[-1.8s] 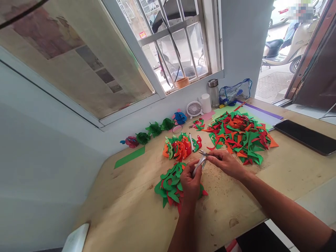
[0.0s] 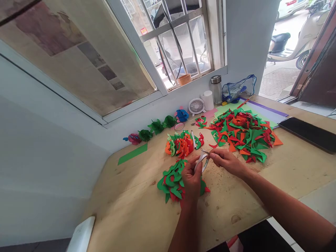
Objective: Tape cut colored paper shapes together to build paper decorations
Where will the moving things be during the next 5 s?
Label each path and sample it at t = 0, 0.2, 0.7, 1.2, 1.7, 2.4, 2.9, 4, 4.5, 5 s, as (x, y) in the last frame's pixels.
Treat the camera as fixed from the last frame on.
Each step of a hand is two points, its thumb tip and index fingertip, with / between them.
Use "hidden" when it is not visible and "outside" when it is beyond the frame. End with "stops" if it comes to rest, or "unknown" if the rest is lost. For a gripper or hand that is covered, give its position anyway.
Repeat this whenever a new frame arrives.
blue-handled thread snips: (210, 154) (210, 154) (209, 156) (209, 156) (210, 156) (211, 153) (210, 157) (210, 157) (210, 157) (219, 144)
right hand: (210, 155)/(208, 162) (209, 155)/(209, 163) (208, 158)/(208, 163) (208, 158)/(208, 163) (207, 159)/(209, 163) (208, 157)/(210, 161) (207, 160)/(209, 164) (207, 161)/(211, 165) (207, 161)/(209, 164) (214, 147)/(216, 149)

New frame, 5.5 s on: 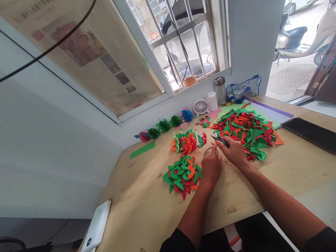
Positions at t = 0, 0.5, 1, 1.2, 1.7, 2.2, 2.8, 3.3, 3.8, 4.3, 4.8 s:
blue-handled thread snips: (220, 140) (212, 148) (206, 158) (207, 159) (206, 160) (205, 159) (207, 159) (206, 158) (205, 160) (206, 159) (209, 155)
left hand: (219, 157)/(216, 145) (198, 155)/(200, 151) (194, 156)/(196, 152) (196, 157)/(199, 154) (197, 157)/(199, 157) (194, 156)/(195, 154) (197, 160)/(199, 152) (192, 158)/(186, 149) (194, 158)/(185, 146) (195, 160)/(189, 146) (193, 158)/(184, 146)
right hand: (217, 142)/(219, 144) (210, 151)/(213, 150) (205, 161)/(206, 156) (205, 163)/(206, 157) (204, 163)/(206, 158) (205, 162)/(207, 158) (205, 162)/(207, 159) (205, 162)/(207, 157) (204, 163)/(207, 159) (205, 163)/(208, 159) (208, 158)/(211, 154)

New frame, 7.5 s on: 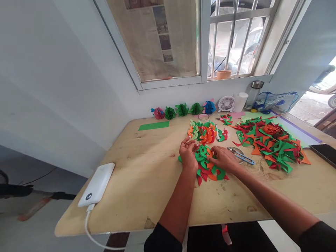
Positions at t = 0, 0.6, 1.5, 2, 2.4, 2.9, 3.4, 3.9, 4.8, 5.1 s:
left hand: (195, 144)/(189, 138) (198, 146)/(193, 139) (214, 151)/(208, 139) (212, 151)/(207, 139) (213, 151)/(209, 140) (211, 150)/(206, 140) (211, 149)/(206, 140) (212, 150)/(208, 141) (213, 153)/(211, 142) (214, 153)/(211, 142)
right hand: (209, 158)/(211, 154) (213, 155)/(214, 157) (213, 154)/(217, 156) (217, 149)/(218, 152) (217, 149)/(218, 153) (213, 155)/(214, 158) (215, 152)/(215, 155) (216, 151)/(216, 154) stops

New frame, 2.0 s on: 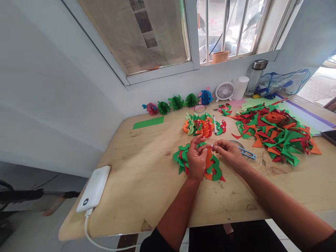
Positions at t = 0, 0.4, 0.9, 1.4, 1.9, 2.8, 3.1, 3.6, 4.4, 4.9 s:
left hand: (208, 149)/(202, 136) (209, 149)/(204, 137) (206, 148)/(200, 137) (207, 147)/(201, 137) (207, 148)/(203, 138) (209, 150)/(207, 139) (210, 151)/(207, 139) (208, 150)/(205, 138) (212, 150)/(208, 140) (208, 147)/(202, 139)
right hand: (213, 146)/(214, 150) (212, 147)/(215, 151) (209, 154)/(210, 156) (211, 150)/(211, 152) (212, 149)/(213, 151) (213, 149)/(214, 152) (214, 149)/(214, 152) (216, 147)/(214, 149) stops

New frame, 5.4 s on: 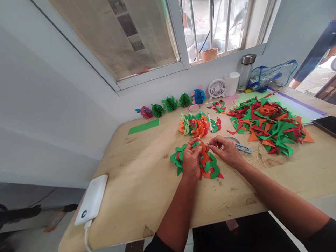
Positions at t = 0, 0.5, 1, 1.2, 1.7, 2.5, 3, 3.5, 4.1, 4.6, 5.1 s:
orange paper cutout: (204, 153) (203, 154) (203, 151) (203, 150) (205, 148) (205, 147) (205, 146) (205, 146) (205, 148) (205, 148) (210, 150)
left hand: (202, 145)/(197, 138) (202, 145)/(197, 138) (201, 145)/(194, 137) (203, 145)/(196, 136) (205, 147)/(199, 139) (205, 146)/(198, 139) (205, 147)/(198, 139) (207, 147)/(198, 138) (207, 147)/(197, 138) (207, 148)/(197, 137) (210, 151)/(203, 139)
right hand: (209, 146)/(210, 148) (209, 147)/(210, 150) (206, 150)/(208, 152) (205, 151)/(207, 154) (208, 146)/(210, 150) (208, 146)/(209, 148) (208, 146)/(210, 148) (209, 146)/(210, 149) (208, 147)/(209, 149) (209, 147)/(209, 149) (214, 139)/(212, 142)

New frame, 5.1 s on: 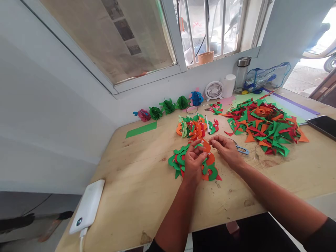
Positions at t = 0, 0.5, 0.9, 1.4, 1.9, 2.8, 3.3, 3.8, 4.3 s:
orange paper cutout: (208, 152) (210, 154) (211, 153) (198, 148) (202, 140) (199, 139) stops
left hand: (207, 153)/(201, 141) (210, 158)/(207, 143) (210, 155)/(203, 140) (197, 147)/(188, 140) (205, 148)/(203, 146) (206, 148)/(204, 149) stops
right hand: (211, 141)/(209, 144) (211, 142)/(210, 143) (211, 141)/(212, 144) (203, 152)/(205, 154) (207, 146)/(209, 148) stops

